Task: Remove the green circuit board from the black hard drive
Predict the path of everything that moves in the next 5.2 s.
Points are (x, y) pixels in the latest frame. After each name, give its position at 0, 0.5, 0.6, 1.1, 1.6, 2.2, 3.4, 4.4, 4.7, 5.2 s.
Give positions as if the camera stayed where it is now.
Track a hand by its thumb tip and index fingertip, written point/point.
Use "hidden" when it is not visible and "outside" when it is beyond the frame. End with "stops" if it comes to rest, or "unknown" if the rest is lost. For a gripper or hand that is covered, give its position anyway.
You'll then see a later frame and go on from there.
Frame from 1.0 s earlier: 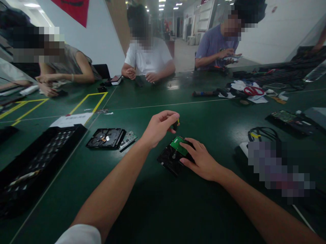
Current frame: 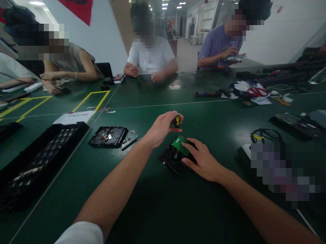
black and yellow screwdriver: (177, 123) (177, 123) (177, 123) (182, 125) (180, 123) (180, 123) (181, 125) (184, 128) (184, 128) (181, 126)
left hand: (178, 110)/(183, 118) (179, 111)/(184, 118) (179, 110)/(184, 118) (186, 115)/(184, 121) (184, 113)/(187, 117) (182, 114)/(186, 115) (182, 115)/(188, 120) (189, 121)/(192, 124) (188, 119)/(191, 123) (185, 116)/(184, 120)

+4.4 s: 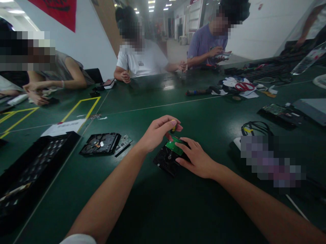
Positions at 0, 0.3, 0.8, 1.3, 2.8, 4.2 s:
black and yellow screwdriver: (173, 129) (173, 129) (170, 127) (168, 126) stops
left hand: (176, 121)/(180, 124) (175, 120)/(180, 123) (173, 116)/(173, 120) (169, 115)/(174, 119) (172, 116)/(173, 121) (167, 114)/(170, 117)

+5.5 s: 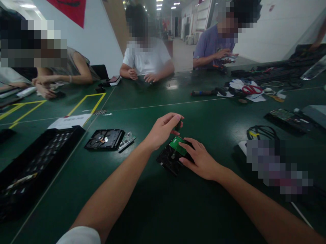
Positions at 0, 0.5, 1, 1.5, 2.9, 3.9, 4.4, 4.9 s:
left hand: (181, 116)/(185, 119) (175, 112)/(180, 115) (174, 111)/(178, 115) (174, 112)/(177, 116) (175, 112)/(180, 117) (173, 113)/(178, 116) (175, 113)/(178, 116) (177, 115)/(179, 115)
right hand: (182, 158)/(179, 144) (182, 158)/(181, 140) (188, 150)/(183, 141) (186, 152)/(182, 142) stops

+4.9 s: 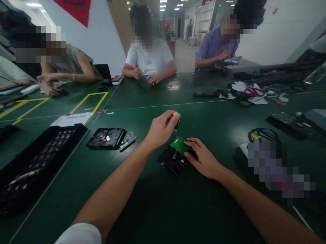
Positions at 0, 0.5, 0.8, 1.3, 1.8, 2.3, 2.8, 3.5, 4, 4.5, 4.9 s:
black and yellow screwdriver: (176, 124) (176, 124) (174, 121) (175, 123) (174, 121) (177, 124) (179, 124) (179, 126) (183, 128) (180, 123) (177, 124)
left hand: (179, 116)/(181, 116) (177, 116)/(183, 111) (182, 119)/(178, 117) (177, 116)/(184, 110) (181, 120)/(183, 116) (179, 115)/(181, 116) (185, 122)/(185, 118) (184, 119)/(181, 119) (190, 127)/(189, 128) (186, 121)/(181, 123) (182, 117)/(184, 117)

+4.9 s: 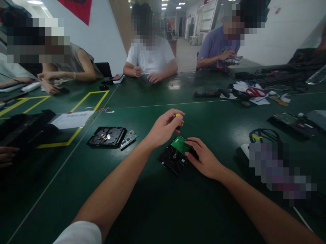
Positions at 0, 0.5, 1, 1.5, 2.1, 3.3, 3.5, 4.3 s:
left hand: (184, 116)/(186, 116) (187, 119)/(183, 119) (180, 113)/(184, 117) (180, 112)/(184, 116) (180, 113)/(184, 117) (174, 110)/(179, 113) (176, 111)/(183, 114) (182, 115)/(180, 116)

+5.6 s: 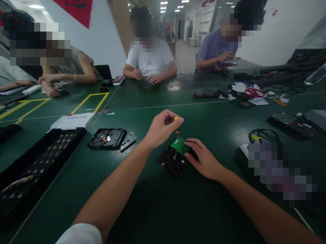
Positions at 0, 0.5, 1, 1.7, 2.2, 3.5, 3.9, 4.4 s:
left hand: (183, 120)/(180, 119) (180, 116)/(185, 121) (183, 118)/(181, 119) (180, 116)/(184, 118) (184, 118)/(184, 117) (183, 118)/(180, 116) (178, 115)/(184, 116) (180, 117)/(182, 117)
right hand: (187, 154)/(183, 144) (187, 154)/(184, 144) (188, 154)/(184, 144) (187, 154)/(184, 144) (187, 154)/(184, 144) (191, 148)/(187, 143) (194, 145)/(191, 144) (190, 145)/(194, 148)

